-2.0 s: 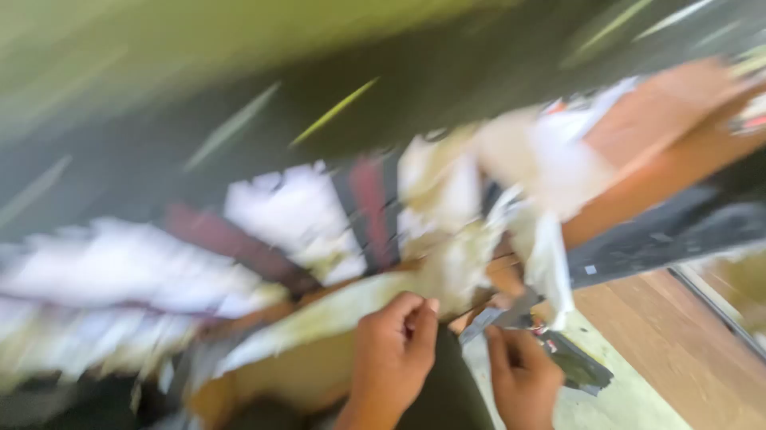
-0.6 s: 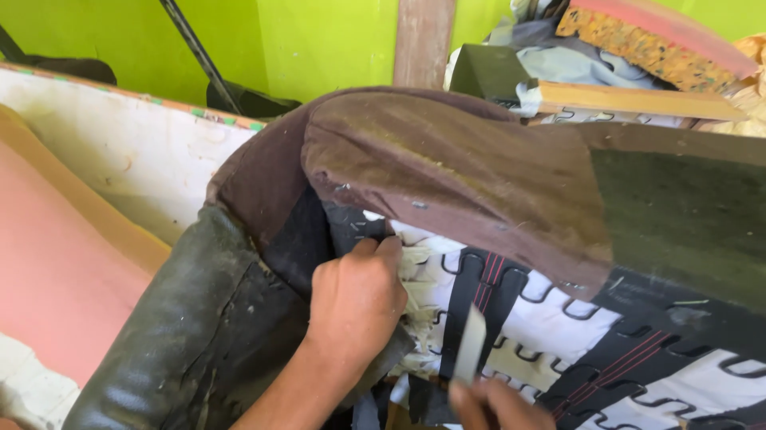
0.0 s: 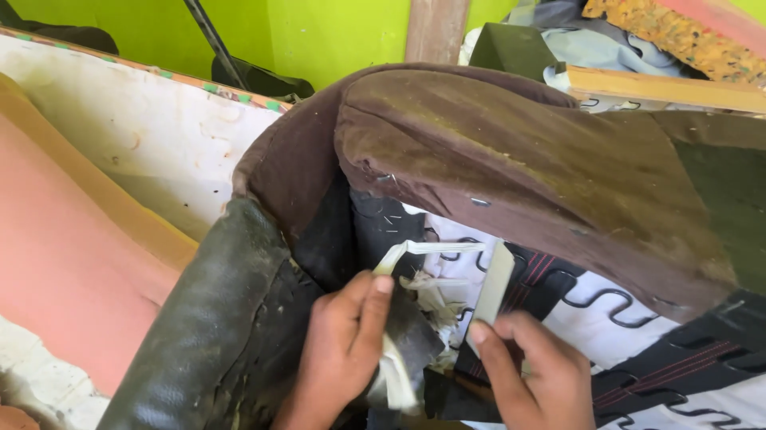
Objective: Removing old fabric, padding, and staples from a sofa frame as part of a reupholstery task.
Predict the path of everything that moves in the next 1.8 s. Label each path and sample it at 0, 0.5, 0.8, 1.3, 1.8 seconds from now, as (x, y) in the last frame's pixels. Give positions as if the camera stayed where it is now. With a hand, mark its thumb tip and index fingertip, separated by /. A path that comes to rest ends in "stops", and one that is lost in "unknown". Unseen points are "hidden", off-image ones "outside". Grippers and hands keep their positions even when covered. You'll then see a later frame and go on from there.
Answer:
flat steel knife blade: (492, 287) (425, 278) (415, 253) (393, 256) (400, 257)
long twisted white fabric strip: (395, 257) (381, 260) (378, 259) stops
left hand: (386, 285)/(379, 304) (372, 287)/(374, 304) (371, 289)/(371, 310) (373, 295)/(378, 307) (369, 298)/(376, 319)
right hand: (476, 329)/(489, 337) (414, 314)/(428, 327) (406, 291)/(424, 302) (390, 295)/(409, 301) (412, 294)/(420, 286)

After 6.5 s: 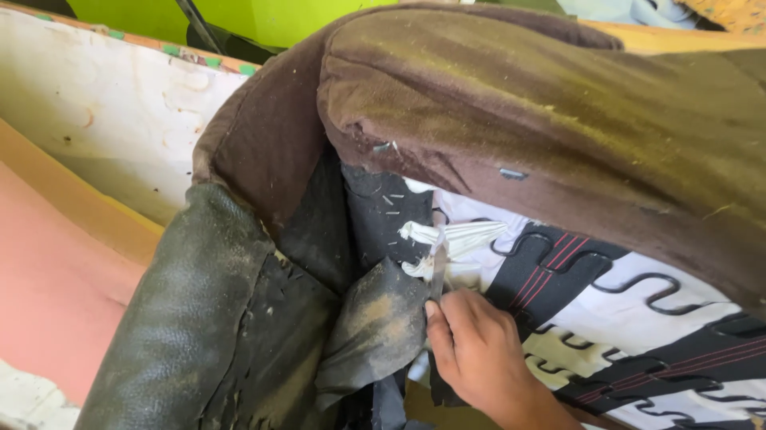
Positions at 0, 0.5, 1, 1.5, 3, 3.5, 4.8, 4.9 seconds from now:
flat steel knife blade: (438, 269) (426, 293) (479, 316) (515, 356) (462, 290) (439, 293) (430, 288) (429, 280)
wide white fabric strip: (419, 269) (419, 269) (419, 269) (444, 271) (402, 322) (403, 290) stops
right hand: (428, 310)/(448, 322) (423, 328)/(437, 332) (469, 357)/(488, 374) (502, 396)/(518, 410) (461, 340)/(484, 352) (439, 342)/(456, 351) (421, 323)/(434, 326) (421, 322)/(434, 325)

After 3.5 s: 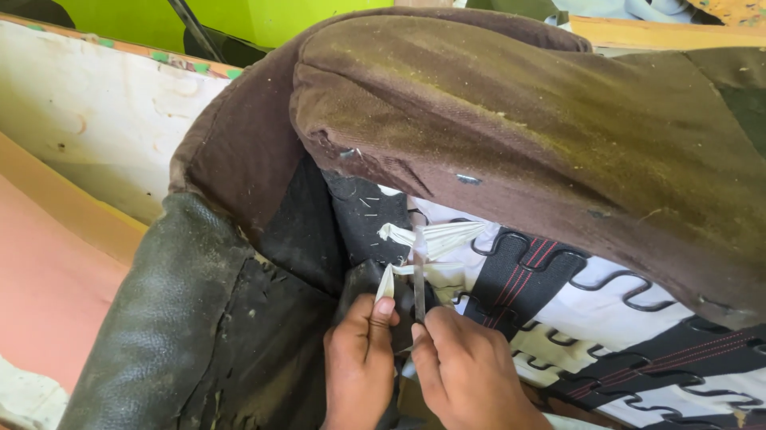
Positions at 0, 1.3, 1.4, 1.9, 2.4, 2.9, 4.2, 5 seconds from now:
flat steel knife blade: (419, 287) (413, 282) (412, 275) (415, 279) (411, 277) (413, 298) (469, 358) (491, 382)
wide white fabric strip: (385, 284) (387, 287) (386, 285) (387, 291) (384, 290) (380, 281) (349, 303) (349, 303)
torn black lining flap: (365, 287) (365, 287) (365, 287) (365, 287) (365, 287) (365, 287) (393, 321) (395, 342)
left hand: (385, 302)/(392, 324) (384, 305)/(391, 325) (384, 305)/(392, 326) (385, 309)/(392, 330) (381, 312)/(388, 331) (378, 301)/(382, 321) (404, 317)/(369, 294) (478, 355)/(473, 328)
right hand: (418, 334)/(435, 342) (404, 316)/(416, 319) (405, 316)/(417, 318) (404, 311)/(417, 317) (399, 314)/(411, 317) (404, 325)/(418, 338) (466, 396)/(475, 399) (479, 422)/(483, 427)

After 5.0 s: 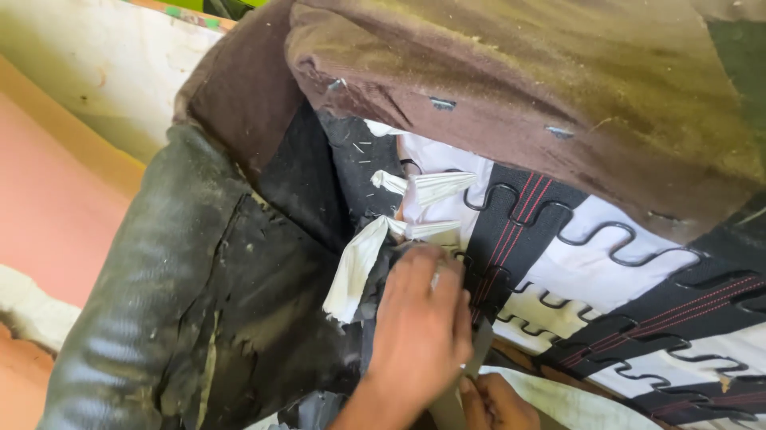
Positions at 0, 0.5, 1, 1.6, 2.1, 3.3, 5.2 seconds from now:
flat steel knife blade: (479, 349) (494, 393) (486, 387) (463, 274) (401, 253) (394, 245) (473, 402)
torn black lining flap: (377, 287) (430, 299) (430, 299) (388, 285) (355, 293) (353, 286) (361, 274)
thin cream fabric strip: (428, 251) (432, 255) (429, 258) (391, 249) (380, 251) (373, 246) (392, 238)
left hand: (454, 299)/(450, 272) (407, 269)/(407, 256) (412, 269)/(409, 268) (386, 288)/(371, 304) (386, 307)/(379, 320) (376, 300)/(375, 316) (404, 285)/(404, 261)
right hand: (464, 385)/(468, 390) (480, 424)/outside (472, 418)/(476, 423) (451, 307)/(462, 318) (392, 278)/(404, 283) (385, 271)/(397, 266) (466, 428)/(465, 419)

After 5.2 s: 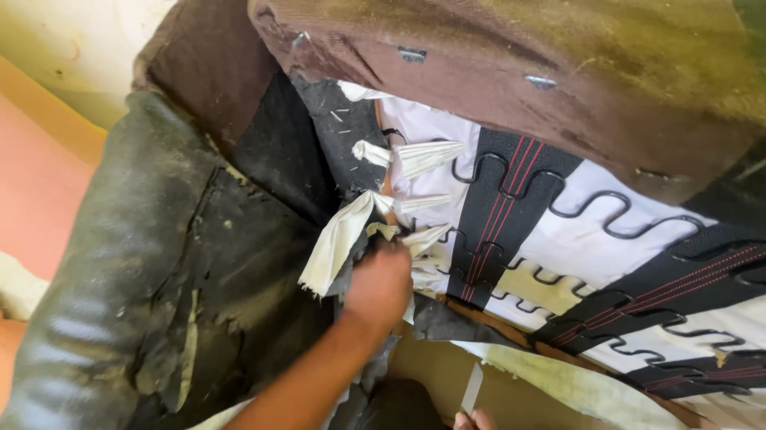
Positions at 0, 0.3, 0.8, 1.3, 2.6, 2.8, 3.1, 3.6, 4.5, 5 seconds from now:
flat steel knife blade: (472, 388) (481, 390) (456, 340) (401, 254) (410, 252) (439, 282) (472, 347) (466, 382) (434, 284) (410, 249)
short frayed white fabric strip: (413, 244) (411, 251) (378, 257) (383, 253) (390, 280) (370, 287) (374, 275) stops
left hand: (398, 273)/(398, 248) (392, 280)/(397, 258) (381, 282)/(369, 282) (382, 274)/(384, 273) (376, 278)/(377, 270) (387, 295)/(384, 282) (424, 271)/(413, 243) (408, 273)/(400, 250) (385, 304)/(387, 298) (396, 299)/(398, 300)
right hand: (464, 414)/(464, 405) (469, 415)/(471, 405) (444, 367)/(452, 376) (396, 271)/(403, 272) (401, 278)/(408, 278) (427, 310)/(436, 318) (462, 375)/(469, 379) (457, 408)/(464, 412) (427, 311)/(435, 316) (402, 278)/(411, 271)

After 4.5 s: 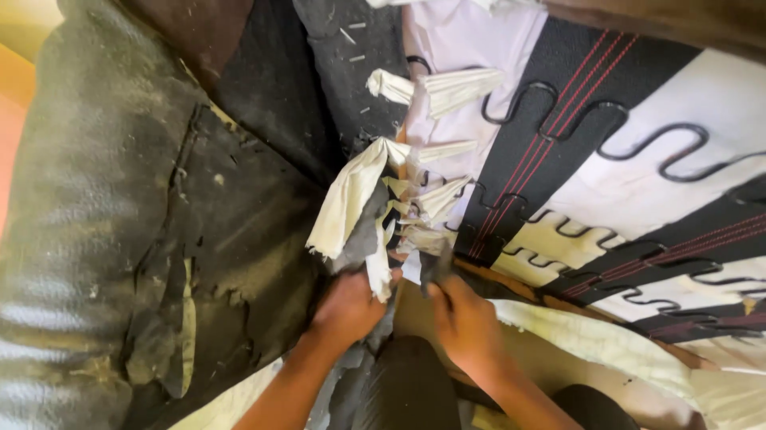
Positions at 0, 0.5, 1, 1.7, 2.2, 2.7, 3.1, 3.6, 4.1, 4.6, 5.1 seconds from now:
flat steel knife blade: (443, 263) (415, 226) (418, 222) (420, 247) (412, 220) (411, 218) (428, 256) (448, 299) (465, 337) (472, 335) (463, 336)
left hand: (390, 286)/(391, 279) (403, 280)/(403, 280) (407, 269)/(405, 256) (407, 270)/(403, 281) (403, 274)/(401, 281) (403, 273)/(401, 286) (399, 283)/(396, 290) (466, 299)/(447, 303) (421, 245)/(419, 234) (412, 247)/(423, 233) (424, 243)/(425, 245)
right hand: (436, 291)/(445, 296) (407, 257)/(416, 249) (413, 245)/(423, 246) (415, 271)/(424, 272) (407, 243)/(414, 245) (401, 246)/(409, 239) (402, 263)/(408, 243) (453, 347)/(454, 334) (459, 361)/(468, 364) stops

